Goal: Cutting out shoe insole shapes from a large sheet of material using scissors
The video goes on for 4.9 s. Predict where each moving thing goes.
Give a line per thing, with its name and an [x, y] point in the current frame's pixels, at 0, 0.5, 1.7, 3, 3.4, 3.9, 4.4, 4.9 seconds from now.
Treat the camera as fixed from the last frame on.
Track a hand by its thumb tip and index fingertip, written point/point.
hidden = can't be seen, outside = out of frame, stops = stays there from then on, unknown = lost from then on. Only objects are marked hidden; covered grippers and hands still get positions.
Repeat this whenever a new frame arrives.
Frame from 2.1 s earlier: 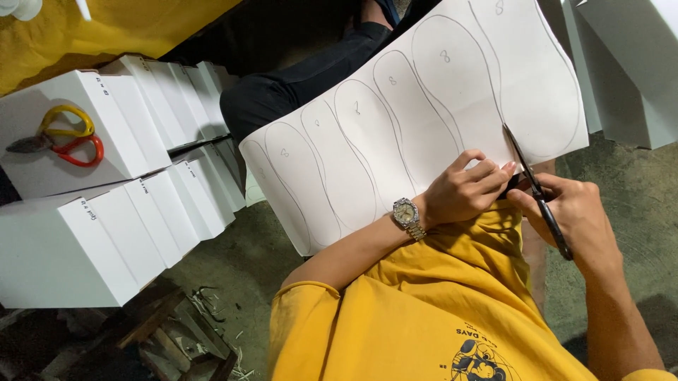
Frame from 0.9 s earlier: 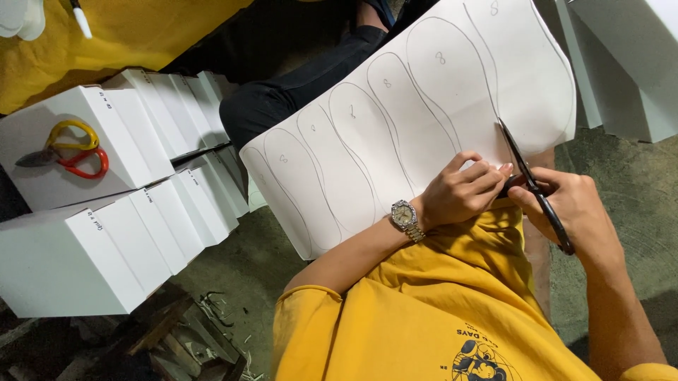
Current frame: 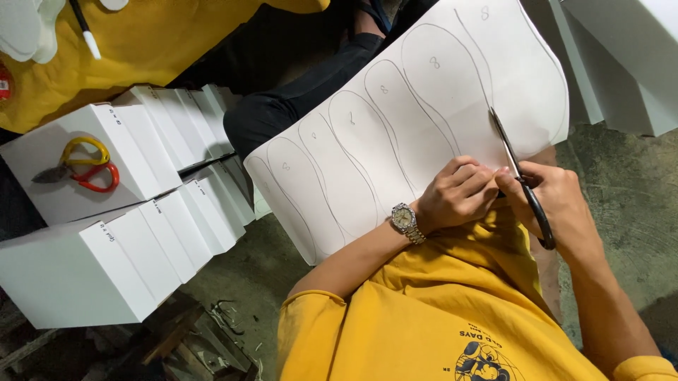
black scissors: [523, 180] [520, 174] [517, 156] [533, 119] [530, 97] [529, 90] [520, 104] [511, 101]
large white sheet with traced insole outlines: [403, 131] [403, 131] [408, 132] [403, 138] [395, 140] [385, 141] stops
white insole strip: [519, 69] [520, 68] [537, 69] [556, 49] [557, 34] [537, 16] [545, 2] outside
left hand: [498, 186]/[499, 178] [495, 188]/[496, 186] [494, 201]/[489, 204] [503, 202]/[493, 207] [506, 207]/[511, 204] [504, 201]/[497, 206] [541, 54]/[525, 32] outside
right hand: [493, 174]/[527, 202] [494, 167]/[532, 194] [488, 144]/[526, 176] [494, 120]/[519, 140] [495, 95]/[547, 117] [486, 97]/[548, 113] [486, 83]/[510, 89] [481, 117]/[520, 120]

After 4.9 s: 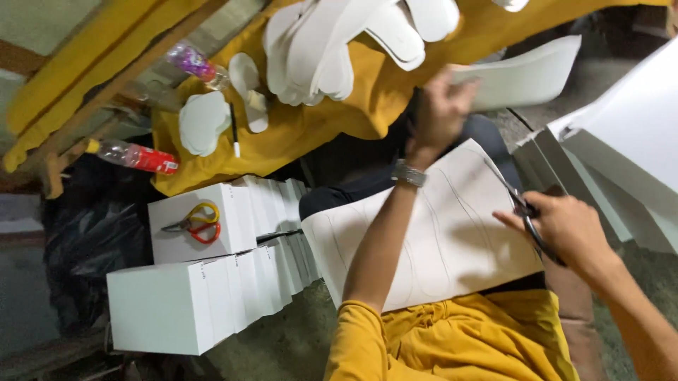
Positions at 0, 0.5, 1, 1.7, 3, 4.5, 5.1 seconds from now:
black scissors: [521, 208] [527, 224] [526, 224] [585, 325] [557, 297] [568, 294] [554, 271]
large white sheet with traced insole outlines: [426, 231] [426, 231] [413, 231] [436, 225] [443, 230] stops
white insole strip: [514, 78] [325, 37] hidden hidden hidden hidden hidden
white insole strip: hidden hidden hidden [517, 188] [535, 193] [536, 191] [538, 186]
left hand: [478, 80]/[473, 85] [325, 81]/[265, 73] [450, 279]/[455, 266] [505, 265]/[515, 261] [523, 279]/[531, 268] [525, 277]/[531, 273] [524, 287]/[528, 290]
right hand: [497, 218]/[532, 223] [510, 226]/[520, 220] [511, 230]/[514, 221] [557, 317]/[559, 311] [528, 286]/[540, 294] [538, 280]/[565, 313] [526, 266]/[549, 283]

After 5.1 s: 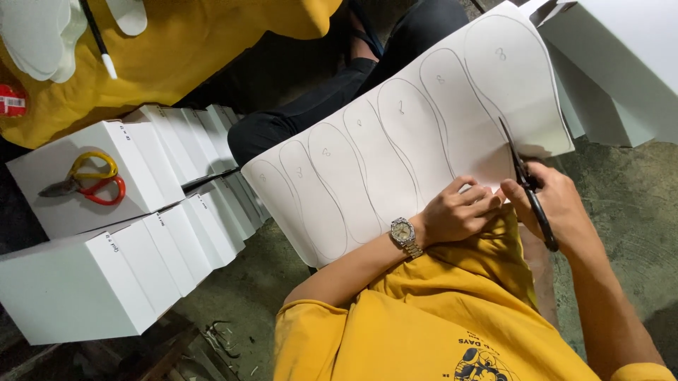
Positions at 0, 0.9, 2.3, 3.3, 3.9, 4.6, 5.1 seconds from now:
black scissors: [527, 183] [527, 167] [515, 151] [513, 155] [507, 150] [504, 144] [502, 129]
large white sheet with traced insole outlines: [406, 150] [404, 150] [404, 152] [405, 159] [405, 162] [407, 166] [403, 170]
left hand: [497, 205]/[498, 206] [497, 209]/[502, 207] [510, 222]/[498, 218] [461, 83]/[430, 79] [459, 88]/[419, 83] [464, 93]/[423, 86] [466, 96]/[443, 88]
right hand: [500, 182]/[517, 195] [498, 171]/[534, 180] [483, 148]/[519, 165] [478, 157]/[507, 169] [474, 147]/[511, 169] [472, 138]/[507, 162] [467, 126]/[510, 144]

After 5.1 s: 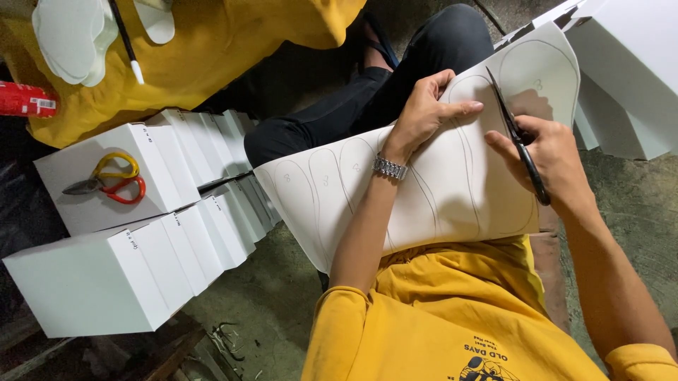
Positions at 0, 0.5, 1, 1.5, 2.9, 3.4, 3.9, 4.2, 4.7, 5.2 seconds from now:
black scissors: [518, 140] [522, 123] [515, 122] [496, 133] [577, 254] [540, 251] [545, 256] [539, 240] [537, 237] [537, 227]
large white sheet with traced insole outlines: [418, 178] [410, 179] [392, 170] [392, 170] [421, 140] stops
white insole strip: [538, 85] [542, 71] [552, 40] outside hidden hidden hidden hidden hidden hidden
left hand: [483, 107]/[460, 99] [486, 88]/[471, 71] [533, 2]/[530, 7] outside [491, 182]/[505, 173] [498, 187]/[509, 185] [502, 187]/[511, 187] stops
right hand: [484, 136]/[526, 155] [484, 120]/[530, 137] [478, 132]/[516, 134] [479, 134]/[492, 131] [586, 229]/[571, 252] [516, 239]/[535, 262] [522, 247]/[530, 267] [516, 230]/[522, 249] [510, 234]/[525, 251] [511, 221]/[539, 245]

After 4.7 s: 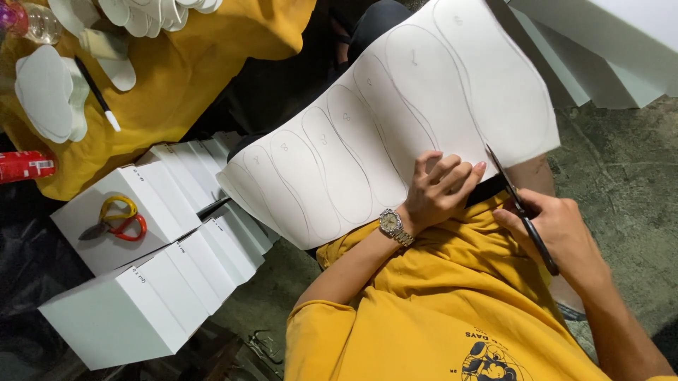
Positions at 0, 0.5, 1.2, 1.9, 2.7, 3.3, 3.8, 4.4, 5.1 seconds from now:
black scissors: [521, 210] [518, 201] [515, 191] [510, 185] [502, 176] [500, 170] [496, 162] [492, 157] [491, 143]
white insole strip: [498, 78] [500, 79] [497, 77] [493, 78] [493, 74] [490, 74] [490, 71] [486, 69] [493, 58]
left hand: [474, 170]/[482, 165] [475, 170]/[484, 166] [474, 172]/[485, 163] [474, 172]/[484, 165] [473, 175]/[479, 171] [472, 176]/[476, 176] [472, 174]/[477, 175] [469, 178]/[475, 179] [472, 182]/[479, 183]
right hand: [492, 211]/[512, 226] [490, 198]/[523, 219] [487, 186]/[514, 208] [484, 178]/[511, 204] [477, 166]/[504, 198] [474, 160]/[501, 190] [470, 150]/[499, 181] [468, 143]/[482, 180] [466, 131]/[494, 164]

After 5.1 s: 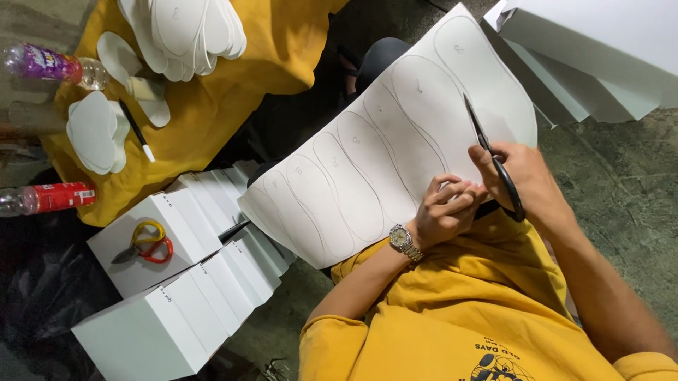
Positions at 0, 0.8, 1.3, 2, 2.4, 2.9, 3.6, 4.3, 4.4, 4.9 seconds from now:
black scissors: [493, 158] [498, 146] [499, 142] [501, 128] [497, 112] [484, 99] [494, 102] [506, 145] [501, 146] [502, 138]
large white sheet with traced insole outlines: [390, 148] [391, 158] [387, 159] [384, 157] [383, 157] [379, 158] [371, 170] stops
white insole strip: [487, 83] [500, 78] [498, 79] [499, 72] [497, 64] [493, 56] [512, 51] outside outside outside
left hand: [478, 195]/[485, 196] [482, 203]/[481, 208] [484, 205]/[484, 204] [485, 203]/[492, 195] [482, 201]/[494, 194] [487, 204]/[493, 193] [499, 22]/[495, 24] outside [132, 16]/[145, 24] [335, 90]/[315, 59]
right hand: [467, 148]/[498, 177] [469, 148]/[500, 167] [471, 146]/[503, 162] [472, 131]/[493, 144] [467, 118]/[498, 133] [449, 100]/[497, 115] [459, 108]/[509, 116] [474, 142]/[510, 156] [469, 142]/[503, 158] [483, 148]/[485, 151]

